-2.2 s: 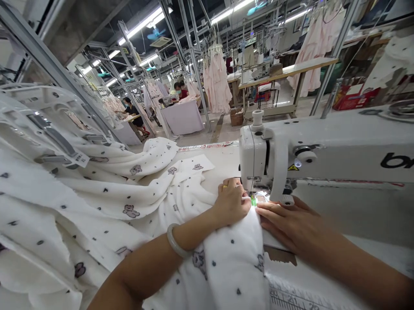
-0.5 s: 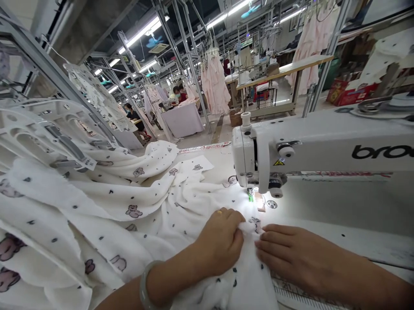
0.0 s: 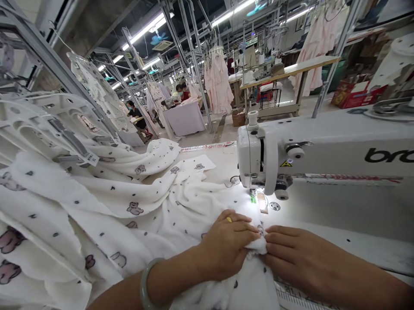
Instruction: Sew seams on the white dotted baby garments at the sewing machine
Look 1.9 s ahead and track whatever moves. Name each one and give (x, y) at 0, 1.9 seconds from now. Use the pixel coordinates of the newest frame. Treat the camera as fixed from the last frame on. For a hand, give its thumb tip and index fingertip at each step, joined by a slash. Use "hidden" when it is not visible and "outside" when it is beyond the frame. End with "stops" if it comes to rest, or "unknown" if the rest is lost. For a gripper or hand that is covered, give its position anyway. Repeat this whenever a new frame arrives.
left hand: (249, 247)/(263, 242) (251, 222)/(257, 227)
right hand: (269, 260)/(265, 268) (270, 232)/(272, 238)

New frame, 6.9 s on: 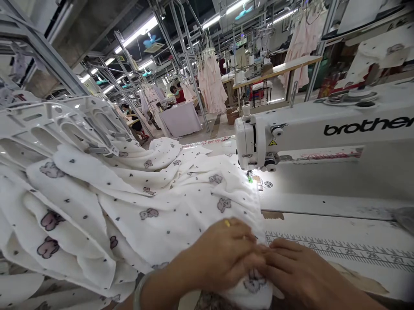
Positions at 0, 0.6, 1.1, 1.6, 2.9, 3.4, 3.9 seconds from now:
large white dotted bear-print garment panel: (197, 211) (206, 199) (208, 196) (207, 193) (210, 193) (206, 192) (202, 191)
left hand: (263, 259)/(263, 253) (253, 199)/(250, 204) (257, 197)/(257, 193) (251, 199)/(256, 194) (245, 189)/(247, 189) (250, 207)/(252, 195) (251, 195)/(249, 203)
right hand: (272, 263)/(262, 277) (276, 263)/(279, 261) unknown

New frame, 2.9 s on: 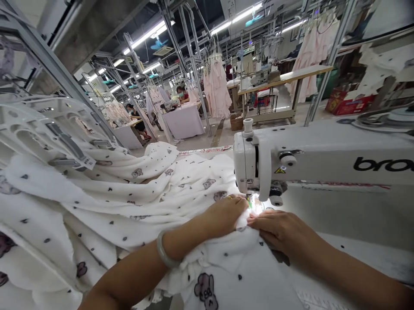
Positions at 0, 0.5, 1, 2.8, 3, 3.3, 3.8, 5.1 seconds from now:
large white dotted bear-print garment panel: (201, 215) (195, 214) (191, 214) (191, 197) stops
left hand: (243, 214)/(245, 213) (246, 240)/(250, 224) (248, 227)/(245, 235) (229, 213)/(235, 211) (239, 231)/(247, 229) (246, 242)/(251, 244) (244, 223)/(245, 223) (246, 231)/(245, 235)
right hand: (256, 224)/(253, 238) (262, 225)/(257, 231) (263, 244)/(263, 253) (263, 243)/(252, 244) (262, 255)/(264, 267) (263, 262)/(263, 272) (259, 244)/(253, 245) (261, 236)/(261, 243)

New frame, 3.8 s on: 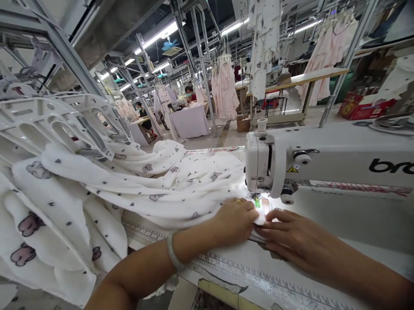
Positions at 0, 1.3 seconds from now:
left hand: (251, 222)/(252, 222) (253, 229)/(251, 233)
right hand: (266, 241)/(260, 243) (268, 234)/(268, 241)

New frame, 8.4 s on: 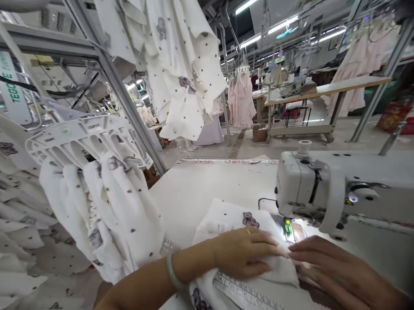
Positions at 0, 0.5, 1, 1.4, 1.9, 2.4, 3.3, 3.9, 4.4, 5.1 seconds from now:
small white dotted garment yoke with ruffle: (223, 254) (224, 253) (227, 239) (228, 237) (227, 238) (228, 235) (222, 234) (219, 237) (217, 248) (235, 254)
left hand: (271, 268)/(282, 255) (273, 269)/(281, 252) (278, 247)/(288, 242) (279, 244)/(288, 241) (275, 244)/(288, 247) (272, 238)/(287, 243) (273, 230)/(286, 236) (268, 226)/(287, 233) (236, 195)/(242, 188) (286, 245)/(275, 227)
right hand: (309, 271)/(288, 256) (301, 284)/(281, 267) (311, 259)/(296, 255) (304, 259)/(291, 247) (308, 262)/(292, 242) (311, 258)/(294, 246) (303, 256)/(288, 238) (304, 255)/(291, 238) (304, 258)/(293, 244) (303, 266)/(296, 251)

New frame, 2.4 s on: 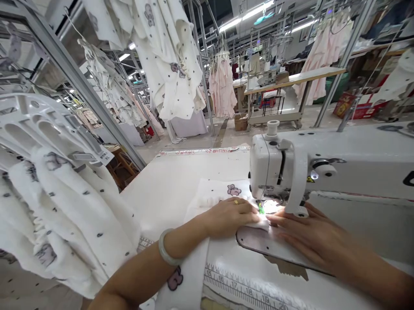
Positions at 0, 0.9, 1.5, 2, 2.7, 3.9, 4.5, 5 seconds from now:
small white dotted garment yoke with ruffle: (207, 224) (201, 224) (199, 227) (198, 237) (213, 241) (215, 231) (214, 224) (215, 219)
left hand: (247, 219)/(260, 223) (248, 212)/(260, 216) (244, 209)/(260, 213) (215, 183)/(221, 176) (259, 225)/(250, 209) (249, 224)/(263, 224) (252, 224)/(261, 225) (251, 220)/(261, 221)
right hand: (279, 234)/(266, 225) (273, 232)/(261, 218) (274, 231)/(263, 217) (274, 234)/(265, 223) (273, 241)/(267, 229) (272, 237)/(259, 221) (276, 232)/(266, 228) (273, 239)/(264, 229)

